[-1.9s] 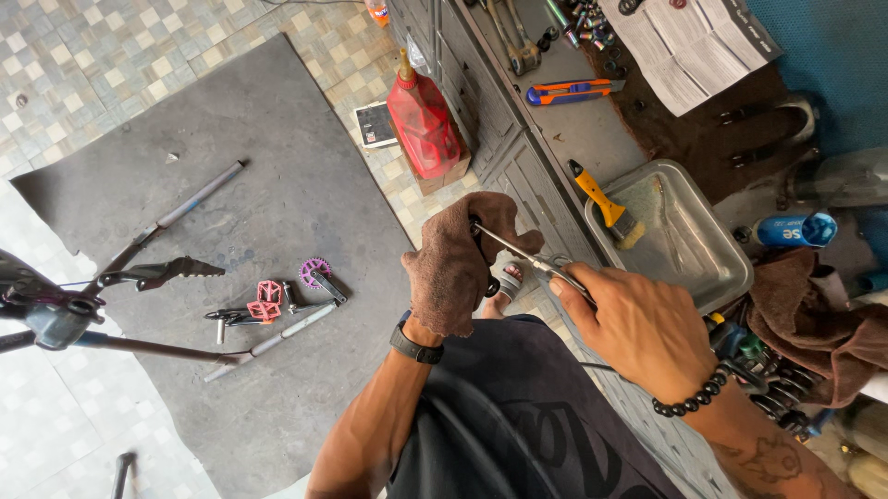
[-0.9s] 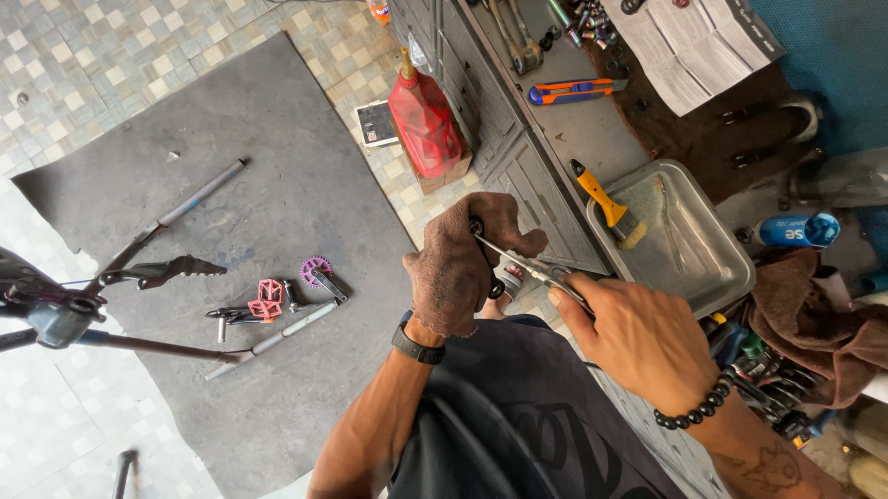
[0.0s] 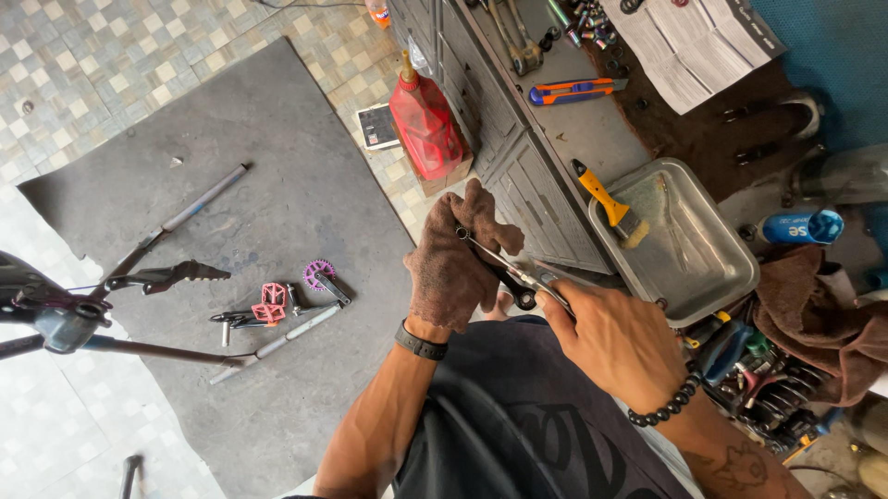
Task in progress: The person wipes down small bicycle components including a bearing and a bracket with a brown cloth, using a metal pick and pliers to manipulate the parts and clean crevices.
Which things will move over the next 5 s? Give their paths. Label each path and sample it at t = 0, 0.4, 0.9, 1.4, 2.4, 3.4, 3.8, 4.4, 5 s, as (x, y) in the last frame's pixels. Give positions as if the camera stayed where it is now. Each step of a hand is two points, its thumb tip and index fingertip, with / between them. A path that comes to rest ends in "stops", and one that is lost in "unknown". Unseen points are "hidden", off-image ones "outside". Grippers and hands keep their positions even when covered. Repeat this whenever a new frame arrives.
brown cleaning cloth: (455, 258) (455, 258) (458, 257) (463, 260) (461, 264) (461, 261) (463, 252) (426, 245) (464, 323)
black bicycle link with bearing eyes: (495, 268) (499, 268) (501, 264) (502, 269) (493, 272) (489, 269) (494, 260) (527, 258) (528, 284)
metal air blow gun with thin nozzle: (538, 284) (537, 281) (535, 282) (538, 287) (538, 287) (527, 287) (531, 277) (571, 277) (569, 288)
left hand: (451, 205)/(463, 213) (462, 203)/(476, 211) (465, 200)/(478, 216) (477, 215)/(481, 227) (491, 225)/(495, 236) (497, 228)/(486, 235) (495, 206)/(495, 214) (434, 213)/(410, 178) (469, 269)/(469, 259)
right hand: (543, 299)/(564, 303) (540, 297)/(562, 296) (540, 296)/(564, 296) (548, 301)/(573, 311) (549, 301)/(578, 312) (533, 297)/(560, 309) (533, 287)/(548, 306) (544, 291)/(553, 273) (550, 314)/(567, 290)

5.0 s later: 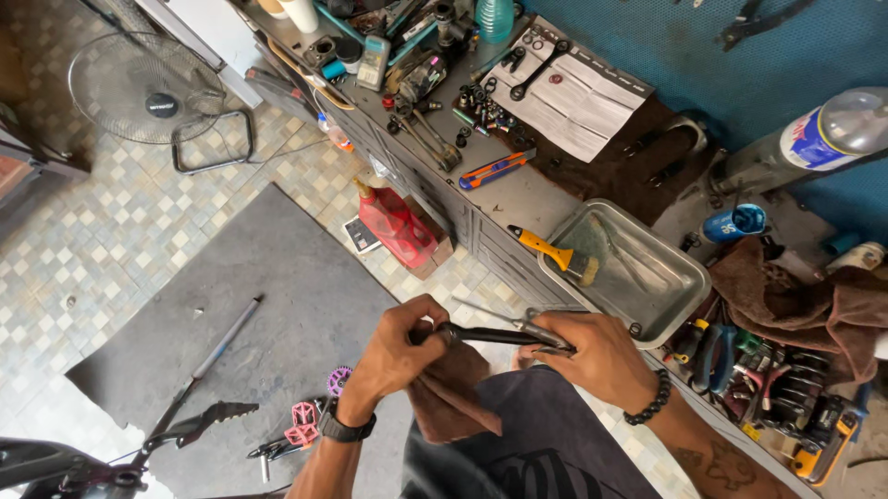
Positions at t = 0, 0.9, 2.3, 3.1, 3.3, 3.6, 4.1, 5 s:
brown cleaning cloth: (451, 388) (345, 342) (487, 372) (465, 380) (438, 381) (409, 396) (360, 357) (371, 367)
black bicycle link with bearing eyes: (497, 335) (503, 333) (478, 307) (467, 314) (450, 323) (438, 328) (425, 310) (428, 312)
metal air blow gun with thin nozzle: (534, 328) (569, 319) (540, 324) (548, 313) (551, 316) (551, 316) (550, 311) (538, 315)
left hand: (441, 337)/(440, 328) (459, 340)/(458, 328) (473, 281)/(472, 260) (467, 288)/(479, 282) (459, 291)/(475, 291) (457, 302)/(468, 303) (451, 295)/(444, 299) (452, 300)/(446, 302)
right hand: (524, 358)/(534, 331) (550, 344)/(555, 320) (531, 332)/(543, 338) (542, 324)/(570, 341) (544, 328)/(575, 340) (548, 334)/(580, 337) (547, 329)/(589, 333) (534, 330)/(581, 332)

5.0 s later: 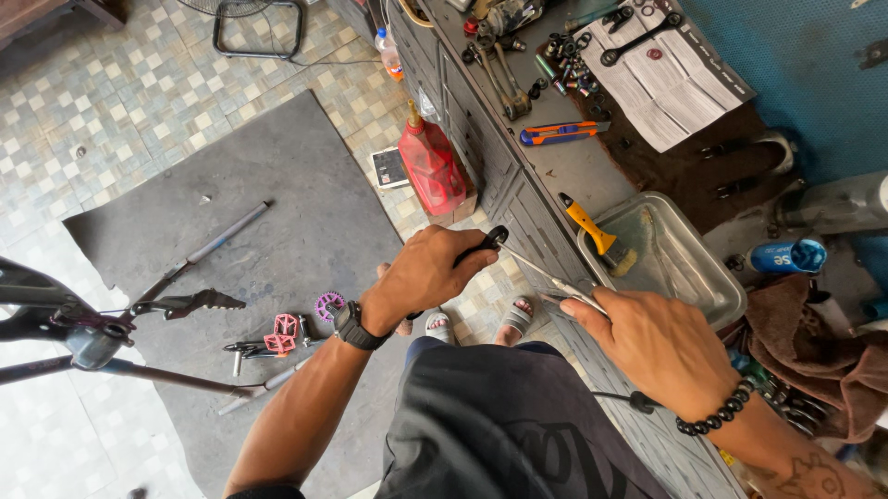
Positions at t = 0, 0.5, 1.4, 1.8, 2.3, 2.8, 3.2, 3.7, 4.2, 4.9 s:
brown cleaning cloth: (393, 298) (406, 329) (415, 335) (429, 329) (451, 329) (491, 287) (489, 286) (492, 282) (462, 336) (456, 336)
black bicycle link with bearing eyes: (463, 261) (462, 260) (463, 262) (458, 271) (480, 272) (498, 242) (498, 245) (498, 258) (493, 291) (488, 288)
metal air blow gun with thin nozzle: (576, 294) (570, 292) (566, 291) (566, 290) (568, 295) (567, 310) (572, 317) (571, 307) stops
left hand: (493, 255)/(483, 256) (492, 252)/(479, 256) (492, 257)/(484, 257) (488, 254)/(480, 260) (501, 258)/(498, 251) (510, 251)/(503, 236) (510, 255)/(497, 239) (510, 268)/(505, 250) (509, 278)/(514, 271) (504, 275)/(501, 277)
right hand: (569, 307)/(613, 323) (564, 306)/(607, 324) (561, 304)/(600, 329) (561, 304)/(601, 330) (562, 309)/(603, 334) (560, 323)/(597, 352) (564, 328)/(598, 353) (564, 322)/(591, 346) (572, 329)/(609, 350) (573, 325)/(615, 341)

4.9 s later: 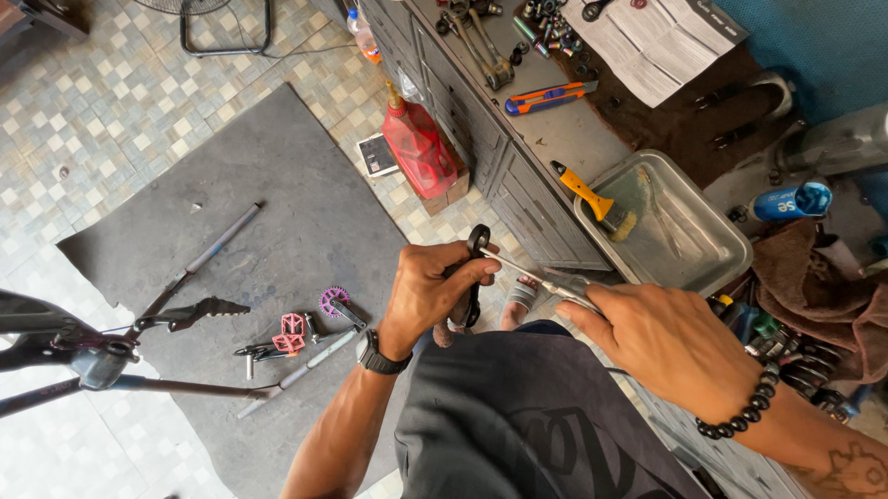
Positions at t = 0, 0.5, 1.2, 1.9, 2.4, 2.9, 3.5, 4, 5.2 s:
brown cleaning cloth: (447, 330) (443, 338) (456, 330) (482, 302) (493, 297) (476, 311) (415, 344) (441, 331) (444, 336)
black bicycle link with bearing eyes: (475, 277) (468, 283) (473, 282) (490, 255) (494, 241) (490, 274) (445, 295) (461, 285) (465, 292)
left hand: (490, 263)/(488, 265) (487, 265)/(486, 271) (482, 259)/(484, 267) (497, 253)/(495, 243) (500, 245)/(493, 232) (494, 261)/(500, 256) (478, 274)/(458, 298) (487, 262)/(487, 265) (484, 267)/(481, 281)
right hand: (563, 308)/(609, 320) (568, 297)/(604, 304) (554, 298)/(588, 309) (549, 305)/(577, 321) (546, 307)/(570, 325) (557, 301)/(594, 328) (561, 308)/(604, 314) (562, 296)/(603, 305) (552, 303)/(588, 313)

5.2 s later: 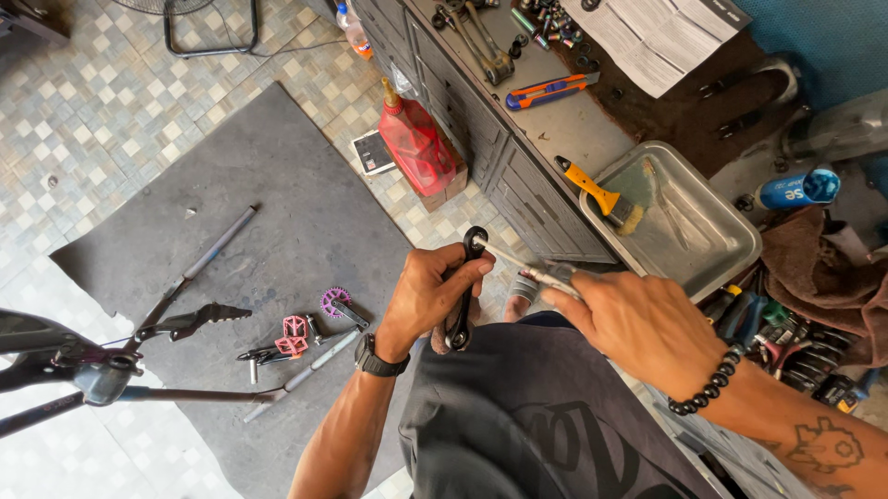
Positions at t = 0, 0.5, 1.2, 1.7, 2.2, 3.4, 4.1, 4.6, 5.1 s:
brown cleaning cloth: (447, 333) (443, 331) (457, 350) (440, 374) (393, 371) (517, 415) (502, 372) (452, 197) (383, 47)
black bicycle link with bearing eyes: (466, 288) (454, 290) (467, 329) (449, 346) (428, 349) (575, 407) (572, 334) (469, 223) (533, 206)
metal air blow gun with thin nozzle: (554, 281) (511, 320) (487, 420) (488, 437) (502, 468) (823, 493) (789, 479) (789, 479) hidden
left hand: (484, 262)/(481, 277) (470, 267)/(464, 284) (468, 315)/(474, 317) (459, 327)/(471, 330) (460, 336)/(451, 344) (602, 386)/(599, 384) (534, 317)/(529, 299) (443, 183)/(450, 187) outside
right hand: (554, 296)/(590, 305) (536, 315)/(576, 324) (522, 373)/(560, 391) (528, 384)/(569, 401) (516, 401)/(556, 401) (734, 443)/(732, 442) (565, 347)/(556, 336) (463, 226)/(471, 205) (542, 197)/(523, 191)

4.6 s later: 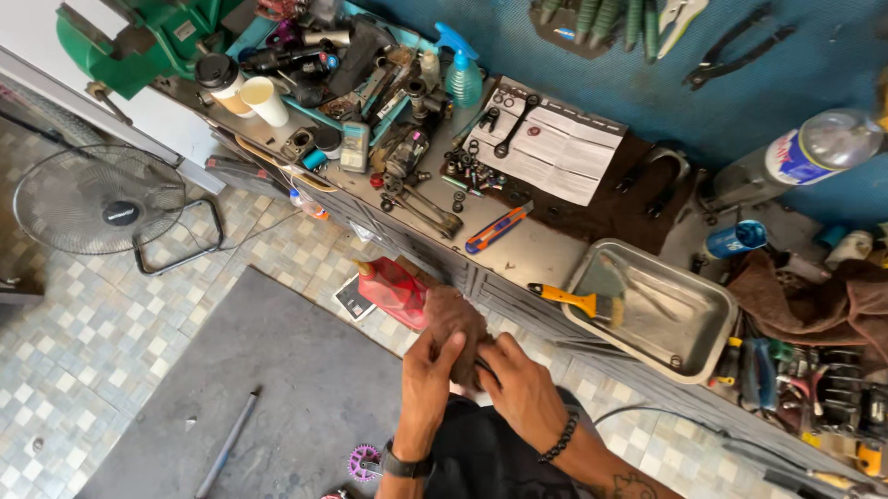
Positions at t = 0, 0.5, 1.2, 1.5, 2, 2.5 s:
brown cleaning cloth: (452, 330) (356, 225) (391, 160) stops
black bicycle link with bearing eyes: (481, 363) (529, 327) (540, 352) (568, 210) (525, 137) (522, 139)
left hand: (449, 338)/(455, 336) (336, 195)/(344, 189) (519, 277)/(523, 273) (420, 254)/(428, 251) (389, 346)/(394, 345) (375, 354)/(380, 352)
right hand: (479, 371)/(480, 351) (535, 320)/(516, 317) (536, 342)/(535, 340) (562, 197)/(556, 210) (516, 127)/(526, 143) (531, 122)/(538, 137)

